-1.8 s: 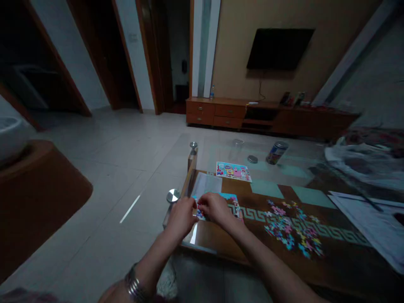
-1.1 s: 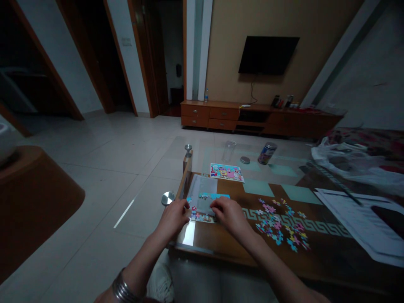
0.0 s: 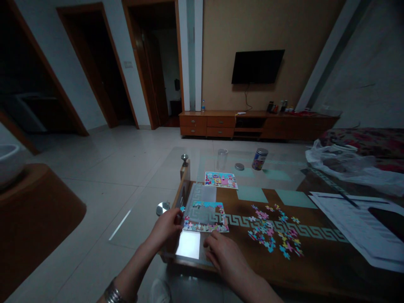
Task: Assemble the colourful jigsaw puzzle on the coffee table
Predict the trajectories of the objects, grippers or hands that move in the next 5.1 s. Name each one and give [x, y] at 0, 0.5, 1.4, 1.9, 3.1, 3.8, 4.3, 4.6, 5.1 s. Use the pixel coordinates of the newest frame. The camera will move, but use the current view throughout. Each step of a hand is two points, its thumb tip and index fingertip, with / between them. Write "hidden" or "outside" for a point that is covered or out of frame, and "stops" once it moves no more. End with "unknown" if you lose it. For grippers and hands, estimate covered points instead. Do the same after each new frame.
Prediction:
left hand: [178, 228]/[182, 219] [178, 228]/[183, 219] [179, 228]/[183, 219] [179, 228]/[183, 219] [180, 224]/[184, 220] [180, 225]/[185, 220] [179, 226]/[182, 222] [180, 226]/[183, 222] [194, 222]/[196, 212]
right hand: [213, 254]/[205, 251] [213, 256]/[205, 251] [214, 255]/[204, 251] [213, 255]/[205, 251] [213, 256]/[205, 251] [214, 255]/[205, 252] [232, 232]/[229, 232] [231, 232]/[229, 232] [222, 229]/[217, 209]

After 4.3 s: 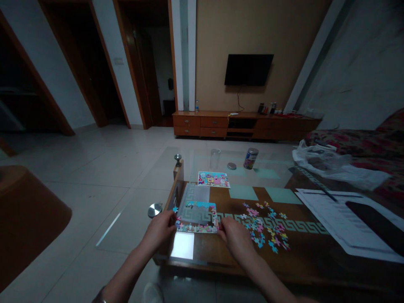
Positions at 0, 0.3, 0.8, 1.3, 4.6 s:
left hand: [172, 227]/[175, 222] [173, 227]/[176, 223] [187, 222]/[189, 212] [198, 224]/[199, 211] unknown
right hand: [224, 230]/[222, 231] [223, 230]/[221, 230] [215, 227]/[210, 208] [212, 222]/[207, 208] [248, 236]/[245, 231]

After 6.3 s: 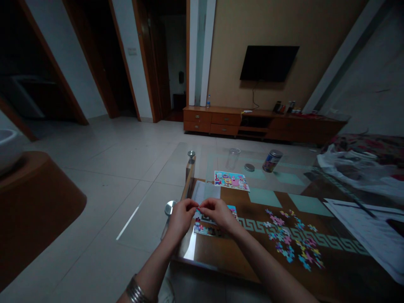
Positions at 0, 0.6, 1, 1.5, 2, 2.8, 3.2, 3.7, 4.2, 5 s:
small multicoloured jigsaw piece: [198, 208] [197, 216] [198, 220] [198, 221] [199, 220] [200, 218] [200, 218] [200, 214] [199, 209] [197, 217]
left hand: [195, 209]/[198, 209] [193, 220]/[195, 216] [195, 225]/[196, 219] [194, 225]/[197, 219] [195, 225]/[197, 219] [194, 227]/[196, 220] [195, 227]/[196, 220] [197, 218]/[197, 217] [196, 208]/[200, 206] [193, 224]/[195, 217]
right hand: [200, 210]/[199, 210] [204, 212]/[202, 213] [204, 212]/[203, 214] [204, 216]/[202, 219] [205, 215]/[203, 220] [207, 216]/[208, 222] [208, 215]/[210, 222] [206, 213]/[206, 219] [204, 213]/[201, 210] [202, 212]/[199, 210]

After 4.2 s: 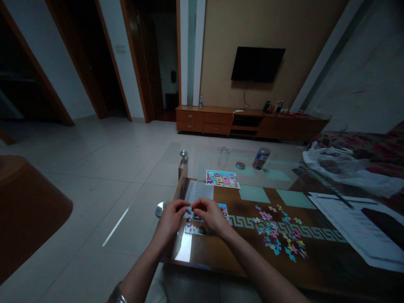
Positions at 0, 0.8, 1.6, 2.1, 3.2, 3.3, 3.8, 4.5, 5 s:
small multicoloured jigsaw piece: [189, 209] [188, 216] [188, 217] [188, 218] [188, 221] stops
left hand: [186, 208]/[190, 206] [184, 224]/[186, 217] [183, 224]/[185, 218] [184, 225]/[185, 218] [183, 224]/[185, 219] [183, 224]/[185, 219] [183, 224]/[185, 219] [190, 217]/[188, 216] [242, 254]/[244, 255]
right hand: [194, 212]/[191, 210] [193, 212]/[190, 209] [192, 212]/[189, 211] [193, 211]/[189, 210] [192, 219]/[190, 218] [192, 219]/[190, 218] [192, 220]/[190, 218] [241, 226]/[236, 223] [317, 241]/[309, 239]

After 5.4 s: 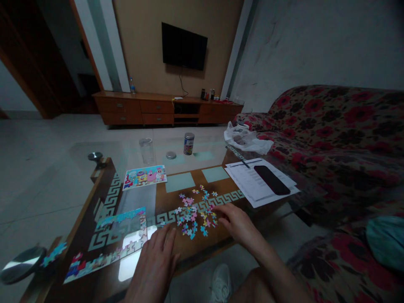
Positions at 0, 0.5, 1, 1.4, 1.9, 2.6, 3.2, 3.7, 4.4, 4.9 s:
turquoise jigsaw piece: [49, 259] [49, 259] [49, 259] [49, 259] [49, 259] [49, 259] [61, 244] [60, 240] [54, 253] [54, 254]
left hand: [169, 251]/[175, 231] [171, 247]/[181, 228] [171, 249]/[181, 231] [174, 251]/[182, 233] [179, 256]/[184, 242] [116, 244]/[129, 228] [58, 248]/[63, 242] [67, 239]/[77, 231] [35, 263]/[50, 247] [41, 263]/[53, 251]
right hand: [222, 218]/[213, 210] [201, 209]/[192, 203] [192, 202]/[193, 202] [211, 195]/[205, 194] [219, 199]/[208, 194] [204, 196]/[196, 186] [208, 193]/[202, 187] stops

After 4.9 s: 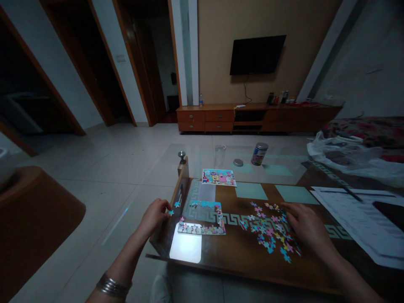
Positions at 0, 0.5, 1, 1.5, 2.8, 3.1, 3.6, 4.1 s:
turquoise jigsaw piece: [170, 213] [176, 205] stops
left hand: [165, 215]/[169, 211] [176, 206]/[179, 204] stops

